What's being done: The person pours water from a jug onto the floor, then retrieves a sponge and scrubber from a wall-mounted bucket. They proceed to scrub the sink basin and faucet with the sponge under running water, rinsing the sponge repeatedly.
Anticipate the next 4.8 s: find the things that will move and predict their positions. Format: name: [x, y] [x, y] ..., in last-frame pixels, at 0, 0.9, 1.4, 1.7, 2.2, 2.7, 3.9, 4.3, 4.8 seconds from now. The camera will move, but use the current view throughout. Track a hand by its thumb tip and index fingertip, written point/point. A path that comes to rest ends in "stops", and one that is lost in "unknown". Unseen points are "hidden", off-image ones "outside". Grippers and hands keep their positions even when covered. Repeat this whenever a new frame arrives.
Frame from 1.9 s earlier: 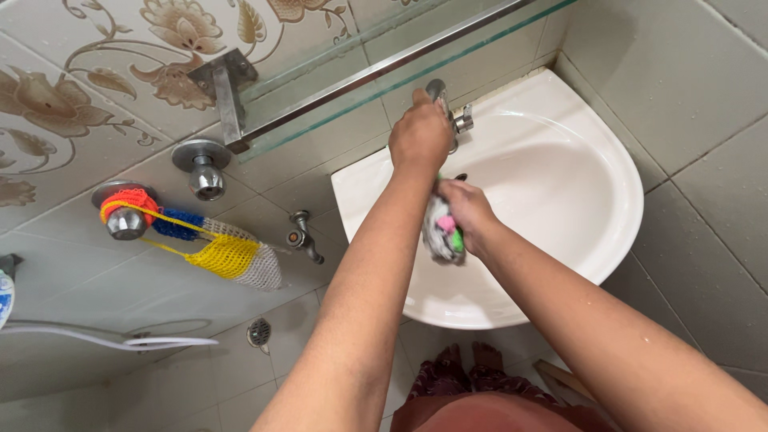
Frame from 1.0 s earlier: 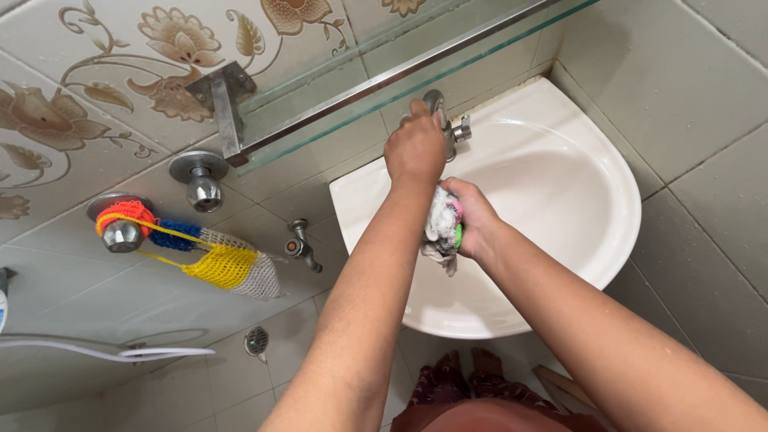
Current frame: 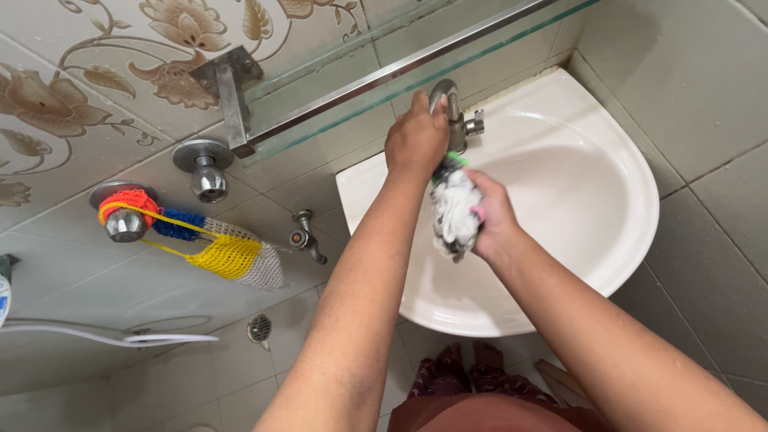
green, pink and white scrubber bundle: [456, 208] [444, 105] [457, 112] [478, 132] [475, 118] [474, 122] [512, 250] [521, 252] [530, 246]
curved metal faucet spout: [440, 94] [414, 97] [424, 83] [420, 77] [418, 80] [418, 81] [430, 85] [429, 94] [465, 113]
left hand: [442, 100]/[427, 105] [411, 103]/[417, 119] [427, 101]/[417, 111] [427, 95]/[420, 111] [424, 99]/[417, 116] [422, 99]/[414, 112] [425, 96]/[422, 113] [413, 109]/[431, 141] [486, 191]/[482, 204]
right hand: [467, 168]/[448, 173] [430, 100]/[428, 88] [458, 102]/[465, 103] [466, 117]/[467, 108] [473, 138]/[474, 120] [478, 156]/[476, 124] [497, 247]/[497, 228] [505, 246]/[507, 228] [515, 235]/[523, 217]

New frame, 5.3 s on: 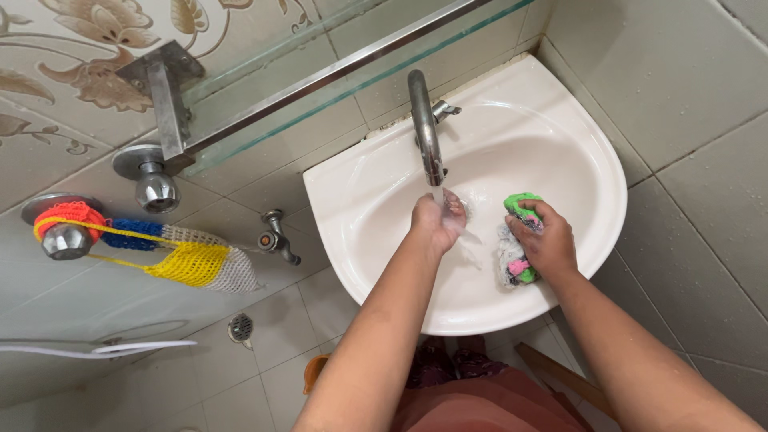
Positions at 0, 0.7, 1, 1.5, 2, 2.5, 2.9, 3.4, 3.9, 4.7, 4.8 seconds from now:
green, pink and white scrubber bundle: [518, 240] [512, 243] [509, 245] [511, 244] [513, 243] [508, 240] [492, 196] [482, 150] [478, 160] stops
curved metal faucet spout: [424, 120] [424, 120] [424, 120] [424, 120] [424, 120] [430, 114] [409, 88] stops
left hand: [441, 195]/[444, 194] [402, 172]/[402, 176] [417, 121]/[440, 109] [413, 147]/[429, 142] [452, 170]/[461, 171] [458, 121]/[454, 126] [425, 114]/[410, 71] [421, 102]/[415, 88] [425, 104]/[412, 71] stops
right hand: [508, 219]/[520, 208] [501, 222]/[512, 211] [497, 224]/[508, 213] [499, 224]/[510, 213] [501, 223]/[512, 212] [495, 223]/[509, 205] [473, 183]/[494, 156] [457, 138]/[473, 114] [455, 138]/[460, 132] [458, 120]/[459, 129] [458, 119]/[457, 126]

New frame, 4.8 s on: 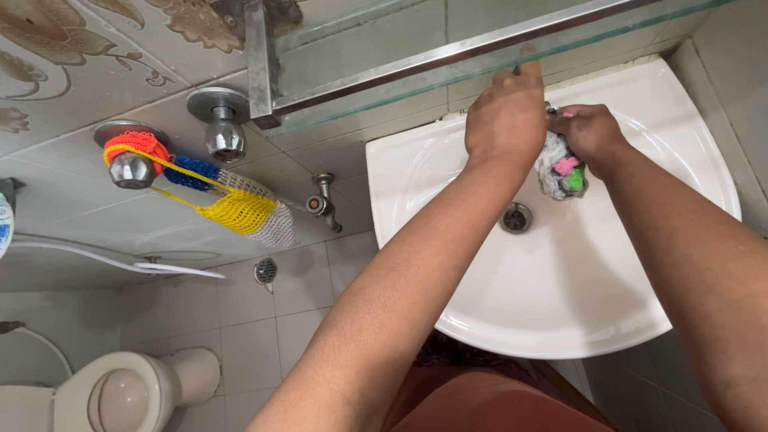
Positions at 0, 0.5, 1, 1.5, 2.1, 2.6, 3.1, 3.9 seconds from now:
green, pink and white scrubber bundle: [560, 166] [565, 158] [570, 154] [590, 185] [548, 242] [468, 264] [572, 237] [564, 220]
curved metal faucet spout: [516, 72] [518, 71] [516, 71] [501, 123] [487, 172] stops
chrome faucet handle: [552, 113] [552, 95] [545, 102] [545, 102] [545, 102] hidden hidden hidden
left hand: [528, 105]/[520, 54] [529, 97]/[522, 72] [528, 101]/[519, 75] [527, 95]/[523, 85] [475, 220]/[465, 210] [443, 252]/[440, 258] [439, 250]/[437, 261] [448, 257]/[445, 264]
right hand: [550, 120]/[546, 128] [548, 102]/[549, 111] [549, 154]/[554, 135] [597, 191]/[603, 149] [536, 268]/[545, 233] [464, 280]/[463, 247] [559, 259]/[567, 230] [546, 252]/[562, 213]

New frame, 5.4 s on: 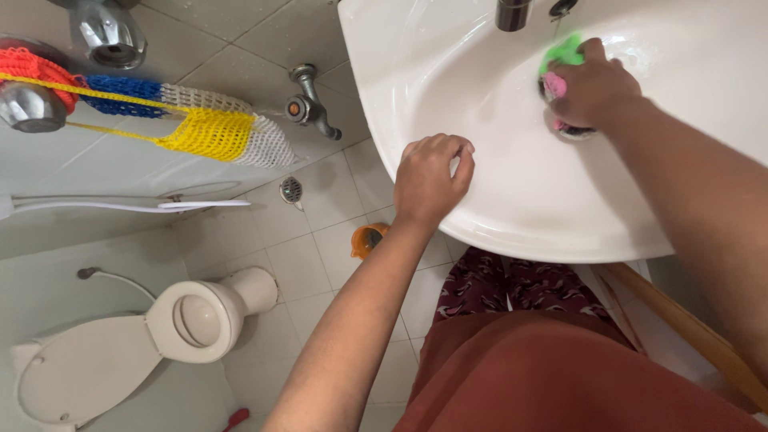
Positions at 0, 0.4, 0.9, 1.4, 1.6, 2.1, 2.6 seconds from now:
green, pink and white scrubber bundle: [563, 82] [595, 74] [661, 62] [577, 67] [564, 69] [555, 72] [580, 64]
right hand: [558, 113]/[552, 66] [625, 53]/[607, 37] [705, 33]/[644, 24] [574, 102]/[578, 61] [573, 105]/[568, 69] [565, 111]/[553, 74] [568, 94]/[587, 82]

